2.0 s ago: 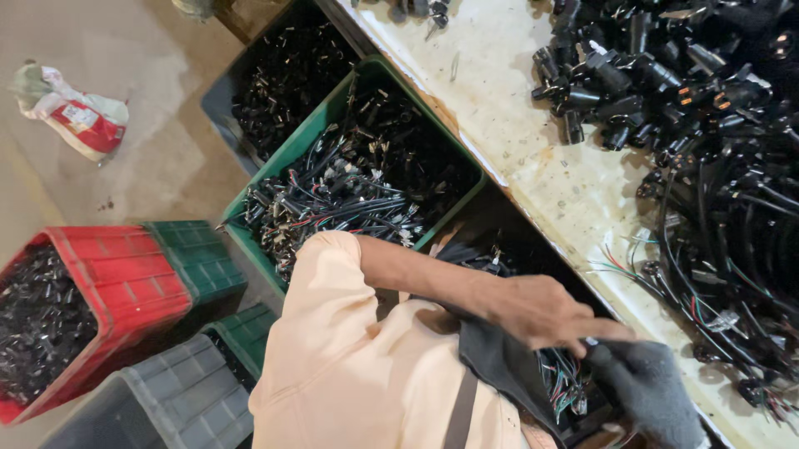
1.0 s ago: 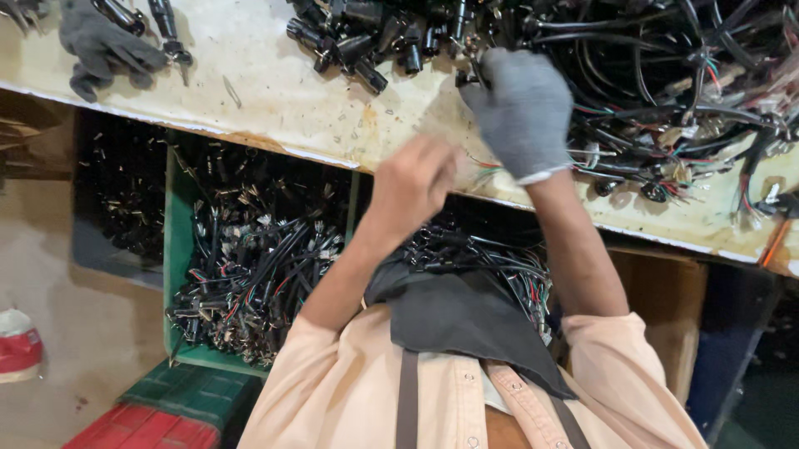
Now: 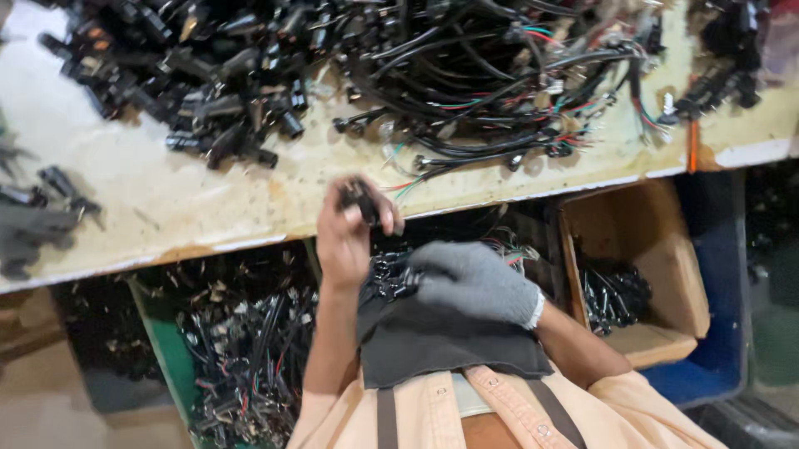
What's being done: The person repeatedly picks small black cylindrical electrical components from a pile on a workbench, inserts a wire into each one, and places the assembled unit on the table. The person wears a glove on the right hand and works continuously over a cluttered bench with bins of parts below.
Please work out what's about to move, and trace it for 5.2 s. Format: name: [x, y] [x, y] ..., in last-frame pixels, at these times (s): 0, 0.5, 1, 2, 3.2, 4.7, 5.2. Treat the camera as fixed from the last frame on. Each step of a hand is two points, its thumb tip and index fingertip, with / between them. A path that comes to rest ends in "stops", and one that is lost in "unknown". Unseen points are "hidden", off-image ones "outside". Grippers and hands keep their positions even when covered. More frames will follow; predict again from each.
black cylindrical switch housing: [358, 201] [398, 258] [349, 287] hidden hidden hidden hidden
black cable with round cap: [444, 238] [470, 301] [395, 317] [421, 326] hidden hidden hidden
black cable with round cap: hidden hidden hidden hidden [353, 283] [406, 319] hidden
left hand: [353, 211]/[366, 183] [406, 273]/[399, 244] [369, 286]/[335, 268] [383, 321]/[374, 294] [283, 275]/[289, 245] [386, 335]/[377, 325] unknown
right hand: [425, 291]/[413, 264] [448, 249]/[435, 249] [383, 298]/[373, 285] [384, 304]/[385, 303] [352, 287]/[356, 283] [335, 207]/[338, 204] [358, 232]/[361, 227]

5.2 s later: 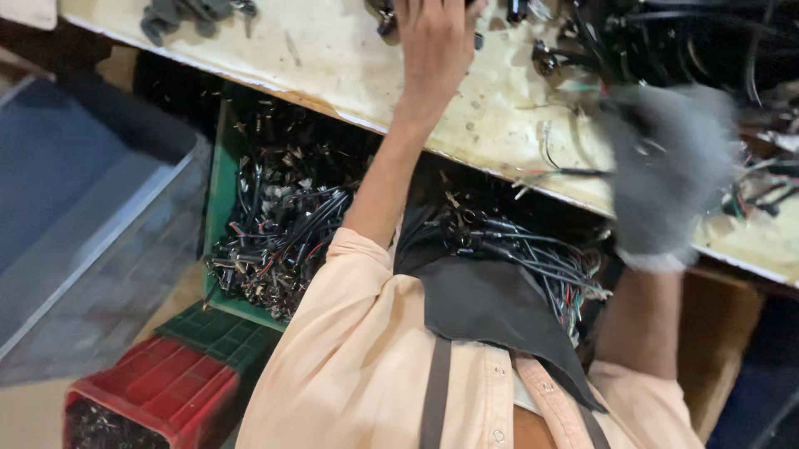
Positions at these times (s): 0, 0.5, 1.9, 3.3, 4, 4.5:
black cable with round cap: [630, 122] [648, 167] [562, 276] hidden hidden hidden
black cylindrical switch housing: hidden hidden hidden [493, 164] [538, 199] [535, 200]
black cable with round cap: hidden hidden hidden [576, 144] [575, 246] [554, 270]
right hand: [627, 126]/[639, 122] [646, 169]/[653, 157] [553, 277]/[551, 263] [580, 150]/[589, 128] [548, 230]/[564, 223] [558, 228]/[563, 225]

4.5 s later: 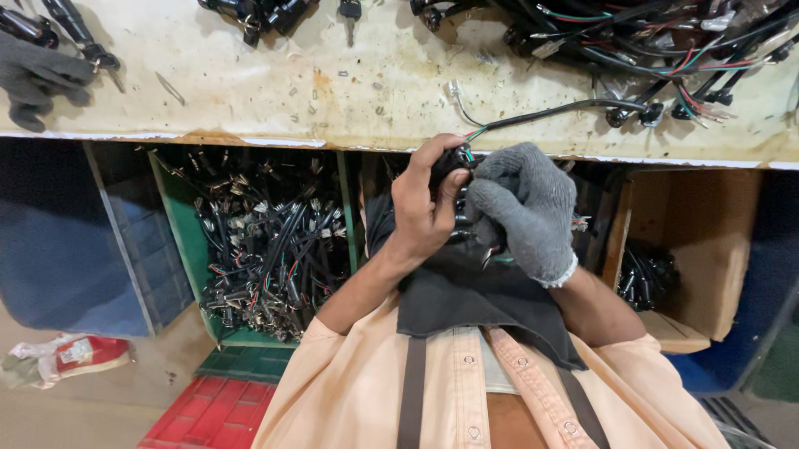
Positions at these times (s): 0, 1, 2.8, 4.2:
black cylindrical switch housing: [451, 162] [474, 171] hidden hidden
black cable with round cap: [494, 231] [529, 243] hidden hidden
black cable with round cap: [556, 110] [556, 110] [554, 168] [511, 254]
left hand: [468, 168]/[455, 138] [489, 179]/[484, 144] outside [481, 215]/[485, 169]
right hand: [485, 184]/[490, 178] [515, 165]/[509, 165] [555, 165]/[571, 122] [500, 197]/[506, 198]

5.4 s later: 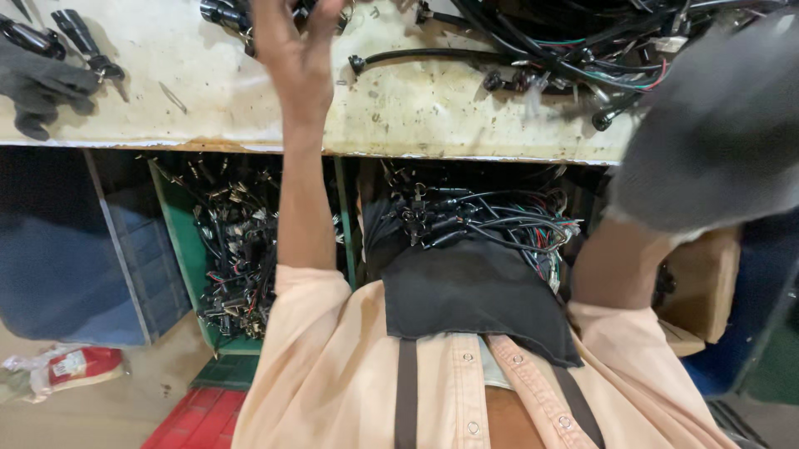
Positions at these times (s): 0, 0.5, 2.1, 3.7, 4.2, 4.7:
black cable with round cap: [437, 54] [437, 54] [662, 212] hidden hidden hidden
black cable with round cap: hidden hidden hidden [467, 146] [504, 180] [474, 182]
left hand: [338, 23]/outside [464, 176]/[467, 134] unknown
right hand: [672, 91]/[683, 68] [490, 171]/[488, 149] [630, 188]/[629, 166] [453, 168]/[465, 138] [489, 169]/[483, 124] [478, 188]/[476, 170]

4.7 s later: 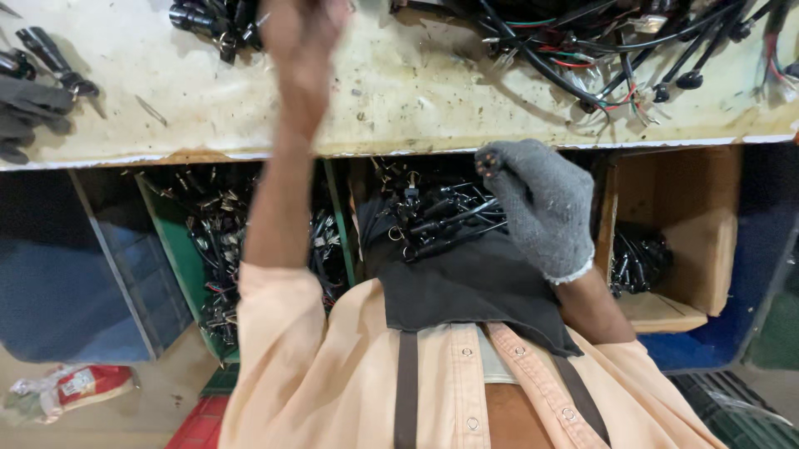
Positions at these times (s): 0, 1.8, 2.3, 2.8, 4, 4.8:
black cable with round cap: hidden [557, 85] [627, 98] [526, 144] [477, 179] [493, 187]
black cylindrical switch housing: hidden hidden hidden hidden [446, 181] [462, 191]
left hand: [353, 36]/outside [356, 49]/[349, 28] unknown
right hand: [494, 169]/[491, 151] [533, 85]/[561, 66] [601, 111]/[581, 98] [534, 153]/[530, 129] [469, 200]/[474, 190] [491, 200]/[507, 194]

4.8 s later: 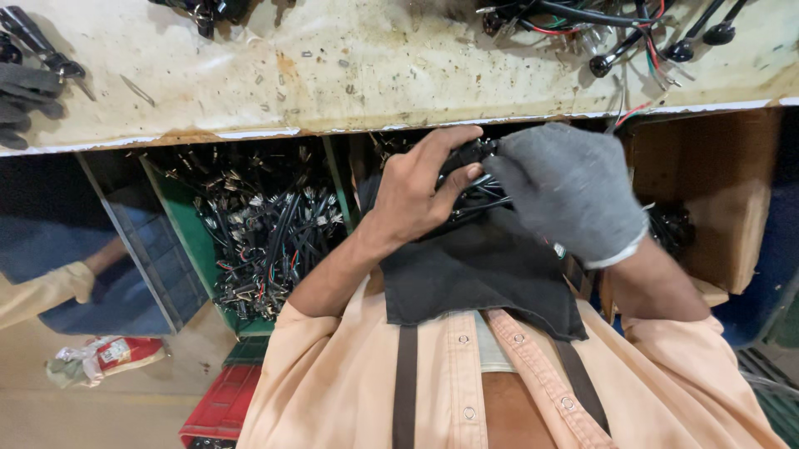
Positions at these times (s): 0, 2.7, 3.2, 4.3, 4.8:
black cylindrical switch housing: hidden hidden [405, 129] hidden [427, 212]
black cable with round cap: hidden [535, 98] [460, 135] [490, 211] [481, 207]
black cable with round cap: hidden [333, 1] [333, 1] [333, 1] [499, 54]
left hand: [475, 170]/[472, 132] outside [432, 153]/[422, 113] [454, 252]/[437, 228] unknown
right hand: [494, 164]/[512, 157] [642, 33]/[604, 29] [464, 137]/[462, 124] [434, 111]/[436, 85] outside

